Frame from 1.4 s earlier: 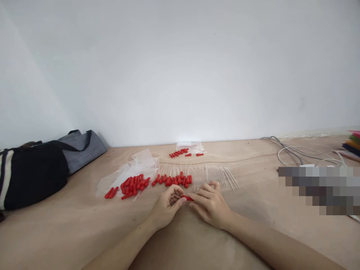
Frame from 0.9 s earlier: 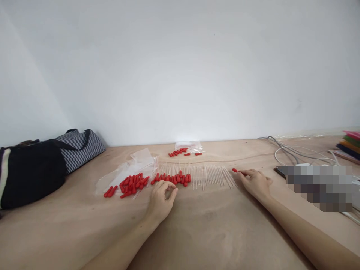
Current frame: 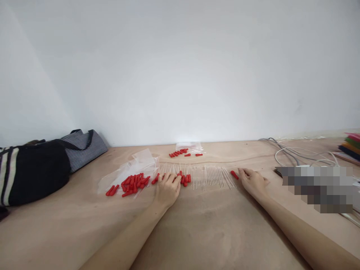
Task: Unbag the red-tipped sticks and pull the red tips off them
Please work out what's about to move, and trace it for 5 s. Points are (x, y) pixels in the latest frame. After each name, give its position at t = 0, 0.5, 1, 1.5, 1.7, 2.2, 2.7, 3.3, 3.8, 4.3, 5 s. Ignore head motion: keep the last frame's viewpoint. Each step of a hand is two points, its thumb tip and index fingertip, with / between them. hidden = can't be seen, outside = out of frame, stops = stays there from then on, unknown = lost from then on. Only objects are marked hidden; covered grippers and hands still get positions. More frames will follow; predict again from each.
red rubber tip: hidden (182, 187) (187, 193) (187, 196) (187, 198) (181, 195) (161, 178) (146, 182) hidden hidden hidden
clear glass stick: hidden (194, 186) (198, 193) (199, 196) (199, 197) (212, 189) (221, 178) (220, 177) hidden hidden hidden
red rubber tip: hidden hidden hidden hidden hidden hidden hidden hidden hidden (172, 186) (190, 195)
clear glass stick: hidden hidden hidden hidden hidden hidden hidden hidden hidden (181, 178) (202, 195)
left hand: (179, 180)/(183, 178) (176, 190)/(180, 188) (189, 198)/(189, 193) (187, 195)/(186, 200) (188, 196)/(185, 202) (180, 195)/(179, 199) (160, 182)/(159, 177) (154, 180)/(152, 177) (177, 184)/(177, 181) (174, 187)/(177, 184) (195, 197)/(193, 200)
right hand: (239, 170)/(237, 173) (207, 193)/(204, 182) (203, 193)/(198, 193) (203, 195)/(200, 199) (204, 196)/(200, 200) (216, 191)/(210, 191) (222, 173)/(219, 172) (223, 174)/(220, 172) (217, 175)/(219, 175) (212, 183)/(210, 175) (204, 194)/(202, 196)

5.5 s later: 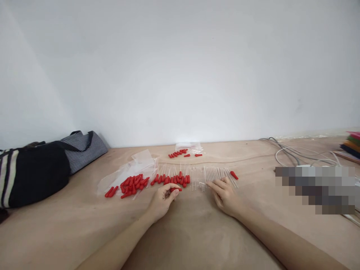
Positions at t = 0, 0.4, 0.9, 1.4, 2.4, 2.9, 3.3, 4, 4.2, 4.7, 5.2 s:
red rubber tip: (177, 190) (179, 189) (145, 175) hidden hidden hidden hidden hidden hidden hidden hidden
clear glass stick: (206, 184) (217, 177) (214, 178) hidden hidden hidden hidden hidden hidden hidden hidden
red rubber tip: hidden hidden hidden hidden (189, 195) (191, 200) (176, 192) (143, 175) (140, 178) hidden hidden
clear glass stick: hidden hidden hidden hidden (201, 195) (202, 200) (210, 192) (226, 177) (225, 177) hidden hidden
left hand: (178, 191)/(180, 191) (179, 192)/(180, 185) (146, 175)/(145, 175) (162, 181)/(161, 177) (187, 198)/(190, 192) (189, 198)/(191, 204) (179, 193)/(181, 198) (146, 175)/(144, 175) (143, 177)/(142, 177) (174, 186)/(174, 184) (187, 179)/(185, 182)
right hand: (216, 189)/(207, 184) (219, 177)/(216, 177) (215, 178)/(214, 175) (215, 180)/(214, 180) (204, 194)/(197, 189) (202, 199)/(202, 201) (211, 194)/(208, 196) (228, 173)/(225, 174) (226, 175)/(224, 175) (224, 176)/(224, 178) (218, 179)/(216, 178)

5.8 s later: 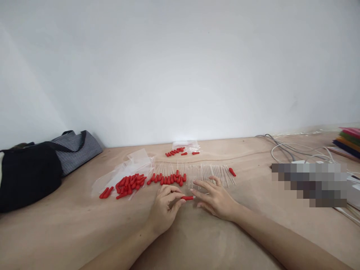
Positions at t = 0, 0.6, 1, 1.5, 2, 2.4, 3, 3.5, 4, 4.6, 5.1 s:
red rubber tip: (187, 198) (190, 200) (176, 193) (172, 184) (134, 176) hidden hidden hidden hidden hidden hidden
clear glass stick: (199, 197) (200, 199) (210, 177) (224, 174) (221, 174) hidden hidden hidden hidden hidden hidden
red rubber tip: hidden hidden hidden hidden hidden hidden hidden (184, 195) (187, 197) (175, 192) (167, 182)
clear glass stick: hidden hidden hidden hidden hidden hidden hidden (195, 192) (198, 196) (209, 174) (227, 176)
left hand: (183, 200)/(186, 199) (189, 199)/(190, 207) (178, 194)/(180, 194) (171, 188)/(171, 183) (137, 176)/(136, 177) (163, 184)/(162, 181) (182, 180)/(181, 183) (178, 195)/(180, 196) (187, 198)/(186, 203) (177, 192)/(178, 193) (167, 185)/(166, 181)
right hand: (198, 203)/(192, 193) (201, 198)/(198, 201) (217, 184)/(205, 176) (225, 171)/(220, 170) (222, 173)/(220, 174) (216, 178)/(214, 180) (211, 184)/(208, 185) (199, 196)/(194, 186) (200, 195)/(199, 198) (217, 180)/(209, 176) (228, 171)/(227, 174)

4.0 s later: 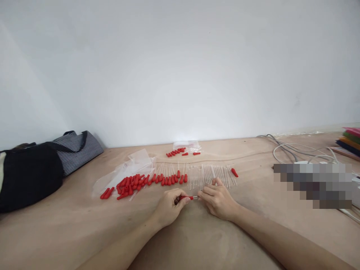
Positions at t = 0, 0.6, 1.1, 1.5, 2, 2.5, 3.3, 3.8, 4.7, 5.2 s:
red rubber tip: (188, 198) (176, 193) (169, 183) (134, 177) hidden hidden hidden hidden hidden hidden
clear glass stick: (200, 197) (211, 175) (228, 176) (225, 176) hidden hidden hidden hidden hidden hidden
red rubber tip: hidden hidden hidden hidden hidden hidden (190, 195) (189, 199) (176, 191) (141, 178)
clear glass stick: hidden hidden hidden hidden hidden hidden (201, 195) (201, 199) (227, 175) (223, 176)
left hand: (189, 199)/(188, 204) (178, 193)/(179, 194) (169, 185)/(167, 182) (138, 177)/(135, 177) (168, 186)/(167, 182) (172, 180)/(175, 179) (190, 198)/(192, 195) (186, 198)/(187, 204) (176, 194)/(176, 191) (144, 178)/(144, 176)
right hand: (201, 196)/(200, 199) (219, 181)/(210, 177) (229, 172)/(228, 174) (227, 174)/(225, 173) (218, 178)/(215, 179) (214, 182)/(211, 183) (203, 193)/(198, 193) (203, 195)/(202, 199) (228, 171)/(223, 173) (220, 174)/(221, 176)

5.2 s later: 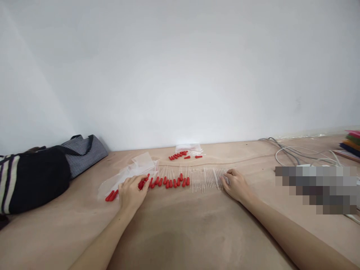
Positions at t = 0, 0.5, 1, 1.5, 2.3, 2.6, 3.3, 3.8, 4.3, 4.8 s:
red rubber tip: hidden hidden hidden hidden (157, 191) (189, 198) (178, 199) (175, 192) (118, 188) hidden
clear glass stick: hidden hidden hidden hidden (168, 176) (200, 195) (218, 188) (231, 179) (228, 179) hidden
left hand: (148, 180)/(148, 179) (152, 181)/(149, 179) (154, 184)/(151, 183) (159, 186)/(160, 188) (164, 186)/(163, 187) (186, 200)/(186, 202) (183, 199)/(182, 205) (173, 195)/(175, 190) (121, 186)/(117, 188) (157, 189)/(151, 191)
right hand: (223, 177)/(223, 179) (222, 177)/(222, 177) (222, 178)/(220, 178) (222, 178)/(220, 179) (218, 181)/(214, 178) (204, 198)/(199, 191) (218, 189)/(213, 190) (233, 174)/(230, 173) (228, 175)/(227, 173) (217, 183)/(216, 184)

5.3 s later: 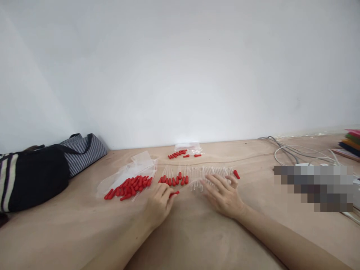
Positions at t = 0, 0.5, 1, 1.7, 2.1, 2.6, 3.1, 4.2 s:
red rubber tip: (174, 194) (188, 203) (177, 196) (122, 176) (115, 185) hidden hidden hidden
clear glass stick: (186, 192) (199, 202) (205, 194) (221, 178) (219, 179) hidden hidden hidden
red rubber tip: hidden hidden hidden hidden hidden hidden (161, 183) (189, 198)
clear glass stick: hidden hidden hidden hidden hidden hidden (174, 173) (200, 197)
left hand: (174, 194)/(174, 196) (186, 202)/(187, 207) (178, 196)/(181, 203) (124, 178)/(124, 175) (124, 181)/(121, 186) (161, 183)/(160, 181) (164, 185)/(164, 183) (187, 195)/(187, 204)
right hand: (206, 192)/(201, 182) (203, 200)/(201, 203) (211, 193)/(206, 194) (223, 176)/(220, 176) (220, 177)/(218, 177) (217, 177)/(216, 177) (211, 184)/(208, 177) (205, 198)/(202, 199)

